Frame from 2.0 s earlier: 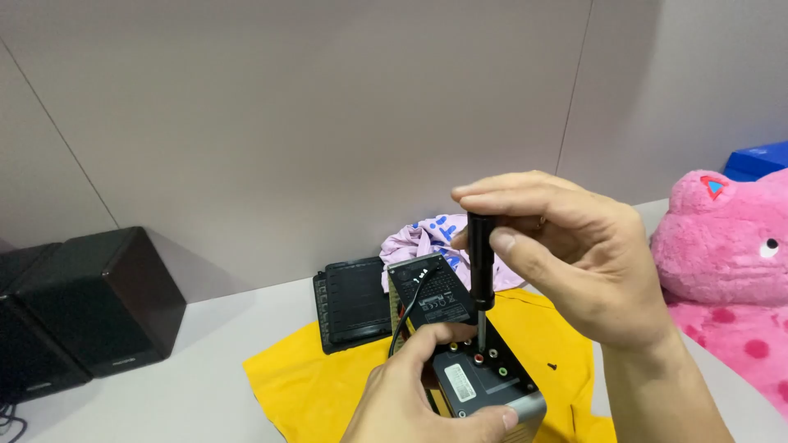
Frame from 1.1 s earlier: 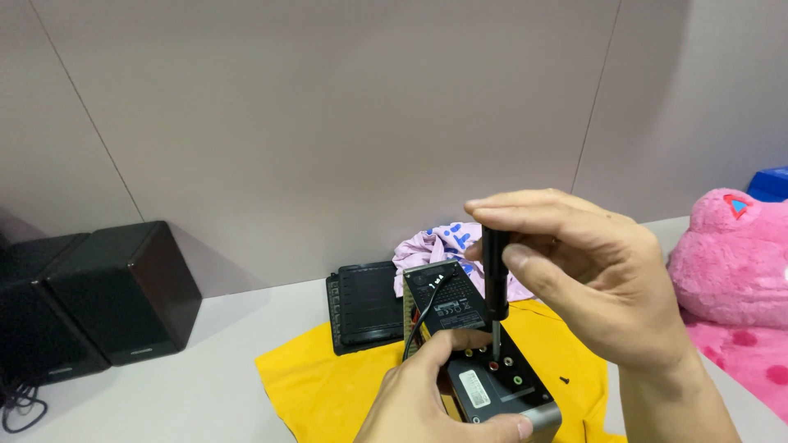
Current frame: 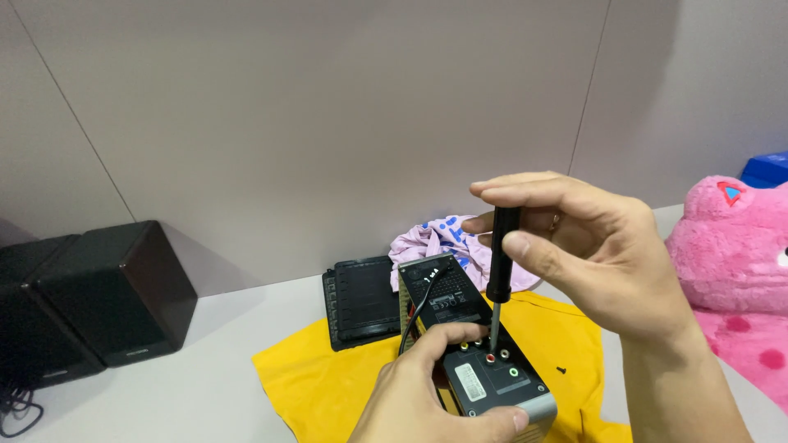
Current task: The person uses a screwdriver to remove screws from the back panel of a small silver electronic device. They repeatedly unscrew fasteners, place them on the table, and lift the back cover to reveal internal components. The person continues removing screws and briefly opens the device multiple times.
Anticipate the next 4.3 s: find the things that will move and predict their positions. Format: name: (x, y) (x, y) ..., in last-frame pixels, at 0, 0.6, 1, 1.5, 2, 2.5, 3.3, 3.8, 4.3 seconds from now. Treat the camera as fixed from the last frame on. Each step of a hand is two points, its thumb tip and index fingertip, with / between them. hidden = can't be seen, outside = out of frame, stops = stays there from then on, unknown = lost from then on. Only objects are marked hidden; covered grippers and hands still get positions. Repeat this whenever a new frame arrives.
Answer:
black-handled screwdriver: (500, 271) (508, 276) (516, 271) (507, 280) (642, 252) (547, 354) (524, 251) (515, 262) (512, 263)
left hand: (519, 416)/(484, 336) (518, 416)/(473, 324) (517, 417)/(475, 335) (517, 416)/(476, 336) (515, 418)/(481, 340) (516, 423)/(487, 340) (525, 421)/(485, 321) stops
right hand: (506, 243)/(490, 200) (517, 254)/(495, 208) (497, 244)/(524, 210) (502, 261)/(503, 221) (630, 202)/(611, 160) (527, 362)/(523, 355) (519, 226)/(520, 200) (504, 239)/(505, 216) (498, 242)/(500, 224)

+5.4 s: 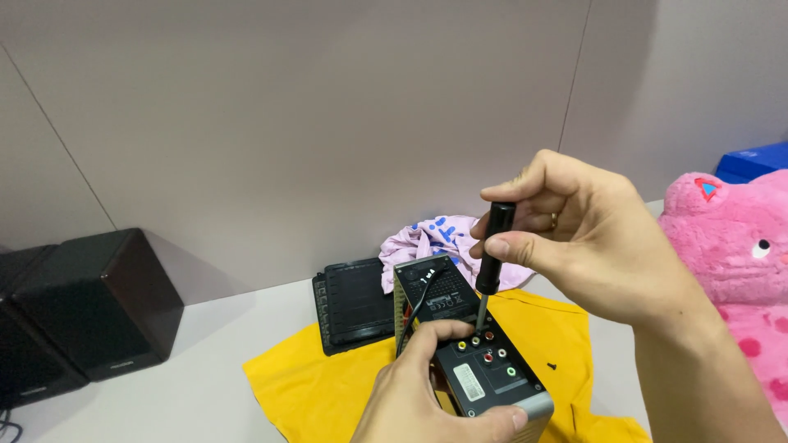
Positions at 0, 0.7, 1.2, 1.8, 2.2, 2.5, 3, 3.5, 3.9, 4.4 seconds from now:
black-handled screwdriver: (491, 263) (607, 191) (597, 265) (557, 353) (563, 359) (536, 363) (538, 343) (473, 317) (472, 316) (473, 299)
left hand: (517, 414)/(473, 332) (514, 418)/(472, 341) (510, 418)/(481, 333) (462, 375)/(428, 310) (471, 374)/(427, 321) (473, 375)/(428, 323) (468, 369)/(426, 330) (436, 337)/(443, 340) (435, 344)/(439, 349) (424, 342)/(432, 347)
right hand: (488, 248)/(494, 209) (599, 147)/(651, 176) (563, 269)/(564, 267) (564, 373)/(563, 376) (561, 373)/(564, 375) (534, 365)/(512, 366) (531, 355)/(526, 357) (450, 326)/(446, 330) (439, 340)/(436, 342) (443, 332)/(444, 334)

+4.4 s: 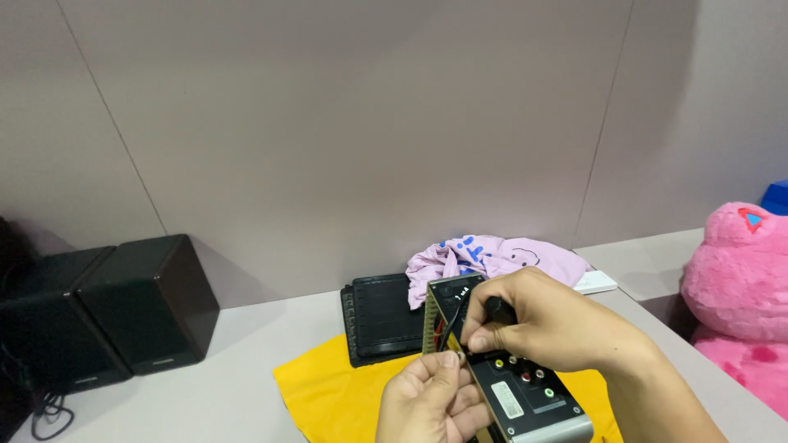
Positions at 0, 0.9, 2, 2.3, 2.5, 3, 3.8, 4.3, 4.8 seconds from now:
black-handled screwdriver: (502, 313) (505, 300) (525, 293) (520, 305) (519, 307) (518, 303) (523, 302) (529, 294) (527, 297)
left hand: (452, 353)/(459, 359) (477, 351)/(482, 346) (472, 345)/(490, 343) (471, 346)/(492, 351) (470, 346)/(493, 351) (470, 347)/(489, 351) stops
right hand: (472, 343)/(473, 345) (464, 322)/(474, 328) (488, 321)/(493, 324) (486, 340)/(488, 340) (486, 334)/(486, 342) (489, 329)/(484, 332) (488, 343)/(489, 337) (489, 334)/(498, 320) (492, 332)/(499, 318)

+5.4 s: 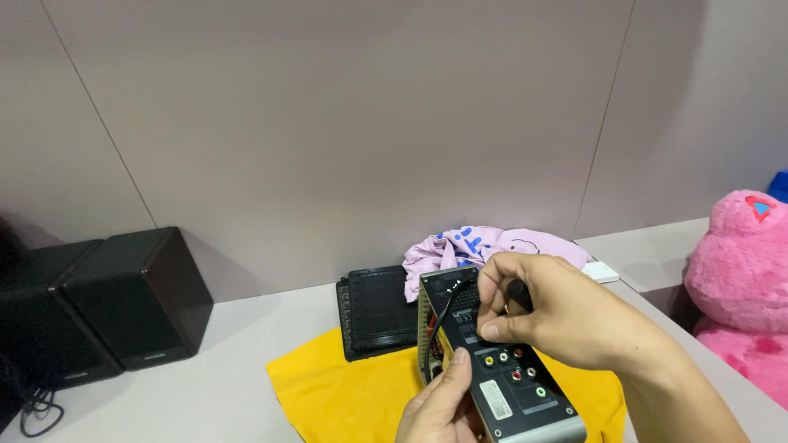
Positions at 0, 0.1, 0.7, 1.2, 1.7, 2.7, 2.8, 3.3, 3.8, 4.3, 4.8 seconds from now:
black-handled screwdriver: (520, 294) (519, 298) (521, 299) (529, 302) (530, 313) (527, 312) (527, 313) (527, 313) (531, 315) (532, 317) (525, 319)
right hand: (479, 330)/(487, 313) (479, 343)/(491, 320) (490, 336)/(494, 318) (495, 336)/(495, 324) (493, 332)/(495, 341) (496, 339)/(501, 345) (496, 339)/(500, 346) (498, 335)/(497, 344) (496, 342)/(502, 347) (495, 341)/(486, 340) (493, 335)/(496, 345)

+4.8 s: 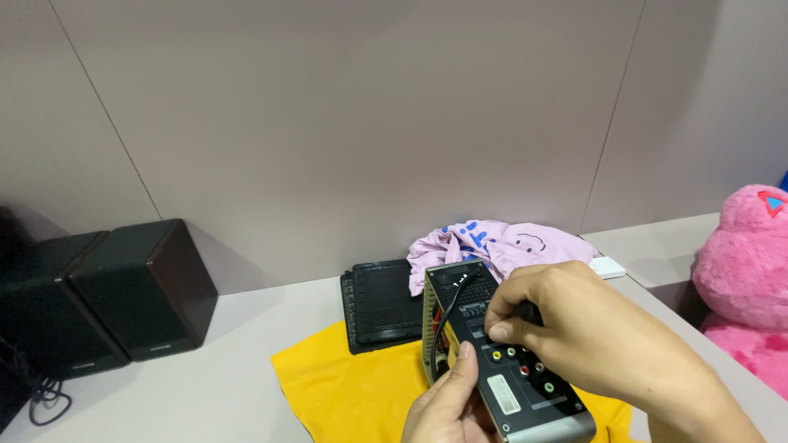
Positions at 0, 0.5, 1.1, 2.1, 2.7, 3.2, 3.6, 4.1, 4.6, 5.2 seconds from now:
black-handled screwdriver: (529, 314) (524, 314) (531, 312) (534, 299) (587, 269) (528, 257) (542, 261) (547, 267) (540, 264) (544, 298)
right hand: (497, 330)/(500, 340) (499, 328)/(502, 346) (505, 329)/(508, 346) (494, 324)/(487, 331) (562, 261)/(548, 216) (528, 246)/(525, 209) (537, 251)/(534, 217) (541, 251)/(541, 222) (536, 252)/(534, 222) (490, 336)/(482, 318)

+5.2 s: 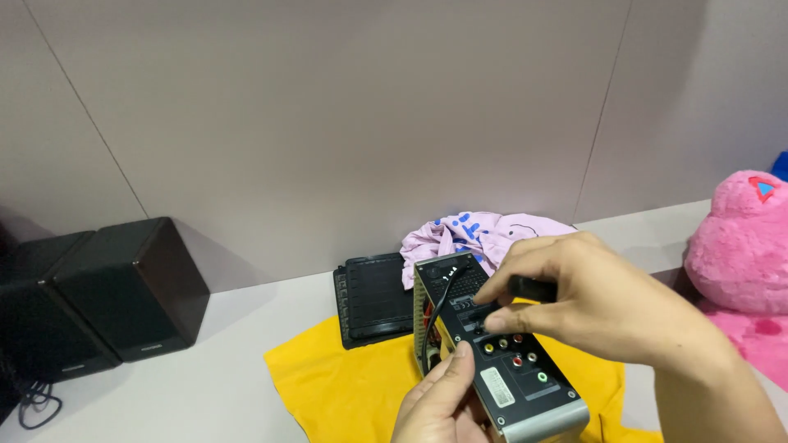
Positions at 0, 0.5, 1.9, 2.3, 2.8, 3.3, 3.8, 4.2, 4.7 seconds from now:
black-handled screwdriver: (537, 289) (523, 283) (526, 282) (529, 281) (524, 288) (514, 292) (520, 289) stops
left hand: (465, 343)/(483, 333) (468, 344)/(488, 336) (455, 364)/(472, 346) (451, 368)/(468, 351) (471, 348)/(496, 347) (454, 339)/(490, 339) (459, 338)/(487, 336) stops
right hand: (483, 329)/(475, 311) (497, 312)/(487, 319) (497, 313)/(488, 319) (499, 314)/(491, 321) (491, 323)/(490, 329) (492, 321)/(488, 330) (488, 324)/(492, 332) (488, 326)/(488, 333) (495, 324)/(499, 332)

